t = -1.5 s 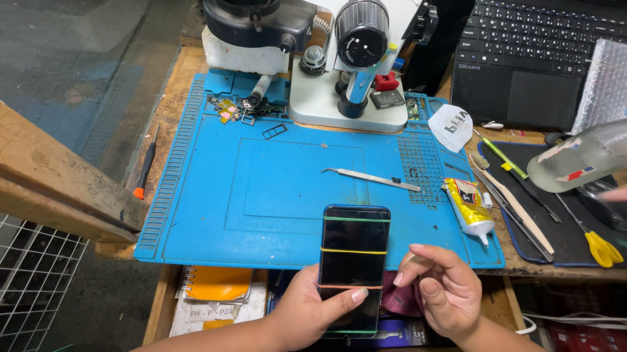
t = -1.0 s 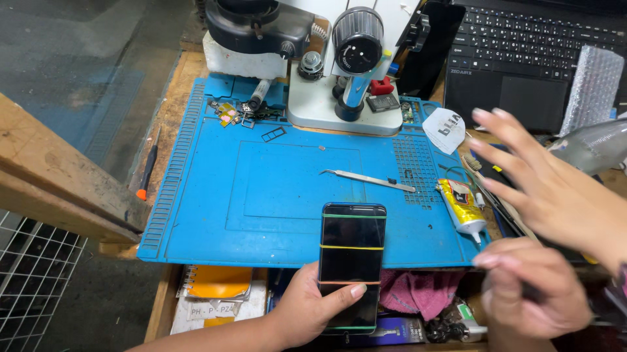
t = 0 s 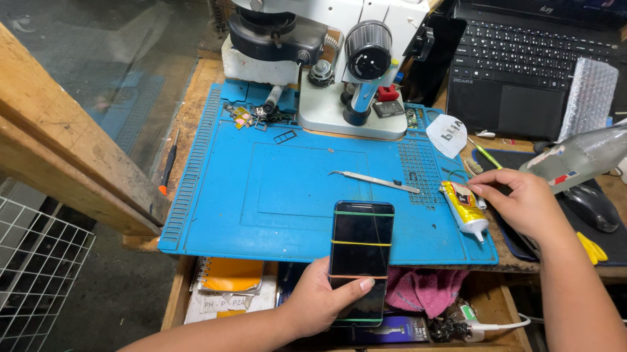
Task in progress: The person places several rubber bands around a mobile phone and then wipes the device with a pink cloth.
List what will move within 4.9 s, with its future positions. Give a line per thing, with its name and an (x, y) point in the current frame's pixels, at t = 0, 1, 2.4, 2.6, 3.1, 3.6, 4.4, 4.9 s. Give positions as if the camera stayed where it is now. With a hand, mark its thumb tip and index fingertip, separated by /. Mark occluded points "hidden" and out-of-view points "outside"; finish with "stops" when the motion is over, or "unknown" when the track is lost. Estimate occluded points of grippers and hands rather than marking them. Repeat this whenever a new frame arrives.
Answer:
blue smartphone with black screen: (360, 262) (359, 261) (374, 278) (374, 280) (326, 243) (240, 188) (255, 207) (264, 219)
green rubber band: (466, 183) (432, 206) (412, 278) (409, 279) (352, 263) (272, 216) (320, 237) (280, 221)
blue rubber band: (455, 175) (408, 235) stops
left hand: (367, 284)/(374, 274) (368, 281)/(374, 270) (377, 306)/(387, 288) (378, 307)/(389, 288) (344, 269)/(355, 253) (246, 190)/(274, 181) (259, 210)/(280, 190) (288, 231)/(299, 211)
right hand: (475, 190)/(473, 184) (444, 201)/(438, 198) (402, 335)/(394, 209) (401, 341)/(389, 217) outside/(357, 259) outside/(418, 351) (493, 315)/(410, 245) (442, 329)/(399, 247)

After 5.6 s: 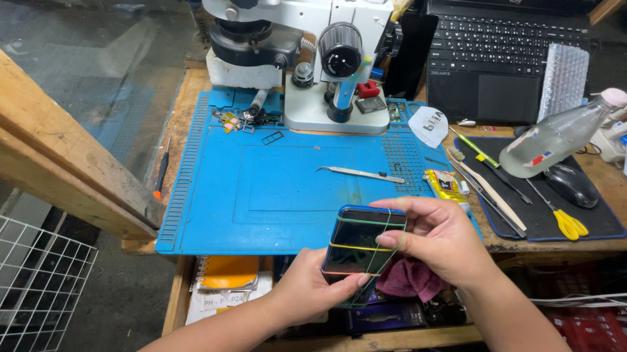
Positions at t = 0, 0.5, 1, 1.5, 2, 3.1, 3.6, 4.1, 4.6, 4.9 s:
blue smartphone with black screen: (361, 252) (361, 256) (363, 269) (362, 269) (369, 254) (324, 227) (348, 248) (363, 261) (321, 234) (293, 200)
green rubber band: (377, 250) (374, 261) (375, 273) (374, 274) (377, 268) (312, 231) (337, 247) (351, 259) (306, 238) (278, 212)
blue rubber band: hidden hidden hidden hidden hidden (390, 220) (409, 226) (406, 259) (347, 232) (309, 206)
left hand: (363, 281)/(370, 267) (362, 284)/(367, 269) (364, 293)/(368, 280) (365, 292)/(370, 278) (290, 217)/(352, 229) (335, 242)/(350, 231) (351, 268)/(353, 267) (359, 286)/(359, 287) (332, 253)/(344, 242) (299, 210)/(311, 198)
right hand: (384, 241)/(374, 211) (395, 232)/(388, 216) (419, 205)/(401, 218) (402, 204)/(399, 211) (406, 202)/(393, 192) (395, 224)/(398, 222) (414, 229)/(412, 201) (395, 318)/(390, 193) (376, 330)/(345, 245) (380, 336)/(391, 314)

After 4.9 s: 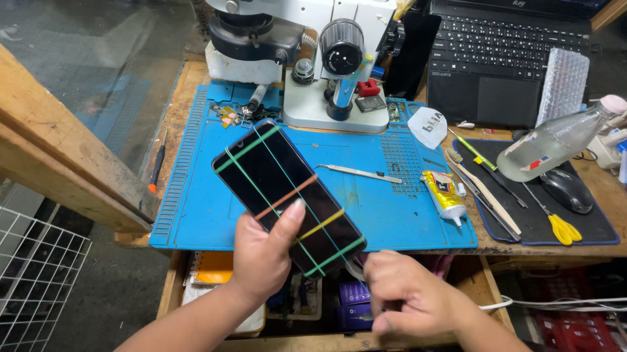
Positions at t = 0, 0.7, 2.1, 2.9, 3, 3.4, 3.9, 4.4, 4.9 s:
blue smartphone with black screen: (289, 198) (242, 181) (358, 260) (364, 287) (364, 291) (367, 295) (364, 292) (308, 219) (305, 217)
green rubber band: (273, 210) (236, 193) (346, 261) (349, 284) (349, 286) (350, 291) (348, 288) (294, 226) (293, 224)
blue rubber band: (306, 204) (272, 180) (398, 252) (382, 287) (381, 292) (381, 301) (376, 298) (321, 215) (318, 211)
left hand: (295, 208)/(308, 197) (235, 176)/(246, 159) (364, 283)/(372, 263) (366, 309)/(372, 298) (367, 313)/(373, 303) (367, 320)/(376, 307) (366, 315)/(376, 301) (316, 223)/(323, 209) (320, 225)/(321, 207)
right hand: (375, 338)/(387, 315) (490, 317)/(493, 273) (390, 243)/(384, 214) (426, 248)/(417, 237) (426, 244)/(423, 235) (410, 250)/(411, 245) (403, 241)/(402, 238) (367, 263)/(364, 222) (361, 273)/(357, 242)

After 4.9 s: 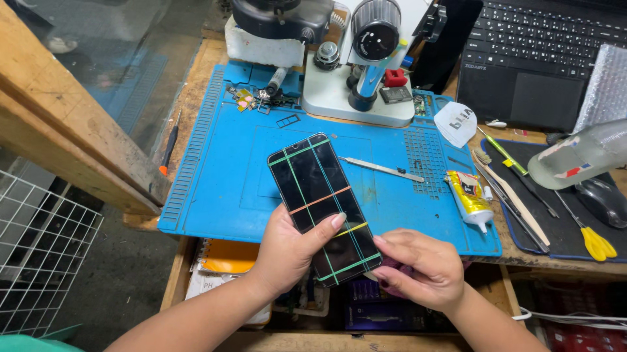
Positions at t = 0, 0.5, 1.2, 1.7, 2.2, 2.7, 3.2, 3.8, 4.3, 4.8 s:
blue smartphone with black screen: (324, 209) (326, 208) (332, 207) (365, 202) (357, 213) stops
green rubber band: (310, 215) (308, 215) (318, 214) (356, 215) stops
blue rubber band: (337, 203) (335, 205) (342, 207) (363, 188) (354, 198) stops
pink cloth: (394, 274) (394, 274) (394, 274) (394, 274) (394, 274) (394, 274) (394, 274) (394, 274) (394, 274) (455, 297)
left hand: (339, 219)/(342, 200) (339, 219)/(338, 200) (347, 233)/(342, 202) (322, 224)/(298, 137) (328, 245)/(333, 171) (334, 241)/(335, 166) (333, 238)/(331, 165) (331, 239)/(328, 163) (335, 240)/(331, 163) (336, 242)/(330, 165)
right hand: (378, 272)/(377, 240) (374, 274)/(376, 246) (362, 274)/(369, 212) (423, 201)/(407, 182) (401, 190)/(390, 171) (464, 264)/(454, 251) outside outside (458, 312)/(459, 282) (503, 331)/(506, 328)

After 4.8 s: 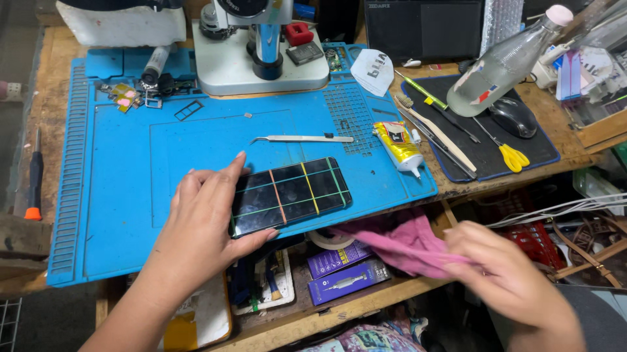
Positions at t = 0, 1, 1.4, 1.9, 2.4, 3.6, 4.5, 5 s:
pink cloth: (407, 244) (537, 170) (500, 125) (516, 141) hidden (568, 186) (484, 112) (489, 122)
clear glass bottle with pink cap: (500, 70) (500, 70) (490, 71) (570, 59) hidden hidden (481, 54) (485, 54)
right hand: (448, 272)/(450, 267) outside (537, 30)/(561, 22) (616, 41)/outside unknown

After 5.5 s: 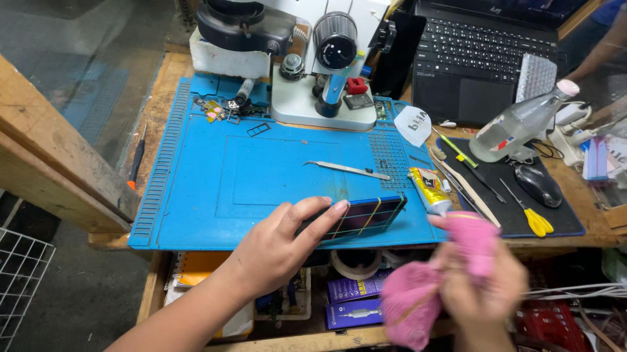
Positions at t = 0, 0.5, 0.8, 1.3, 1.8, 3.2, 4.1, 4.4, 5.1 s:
blue smartphone with black screen: (355, 218) (335, 219) (333, 227) (339, 222) (333, 220) (327, 216) (334, 215) (334, 213) (330, 225)
green rubber band: (355, 229) (337, 229) hidden hidden hidden (337, 231) (342, 229) (343, 227) (335, 238)
pink cloth: (436, 274) (383, 246) (380, 247) (389, 240) (377, 235) (377, 234) (383, 237) (385, 237) (370, 237)
left hand: (311, 238)/(341, 204) (322, 255)/(328, 198) (320, 250)/(312, 180) (323, 250)/(335, 214) (322, 245)/(332, 209) (319, 241)/(332, 197) (319, 242)/(333, 199) (320, 243)/(334, 198) (325, 242)/(336, 197)
right hand: (475, 240)/(459, 214) (370, 220)/(374, 196) (369, 223)/(376, 199) (393, 224)/(388, 212) (385, 222)/(377, 198) (389, 221)/(378, 193) (396, 208)/(387, 194) (396, 206)/(391, 186) (379, 225)/(370, 195)

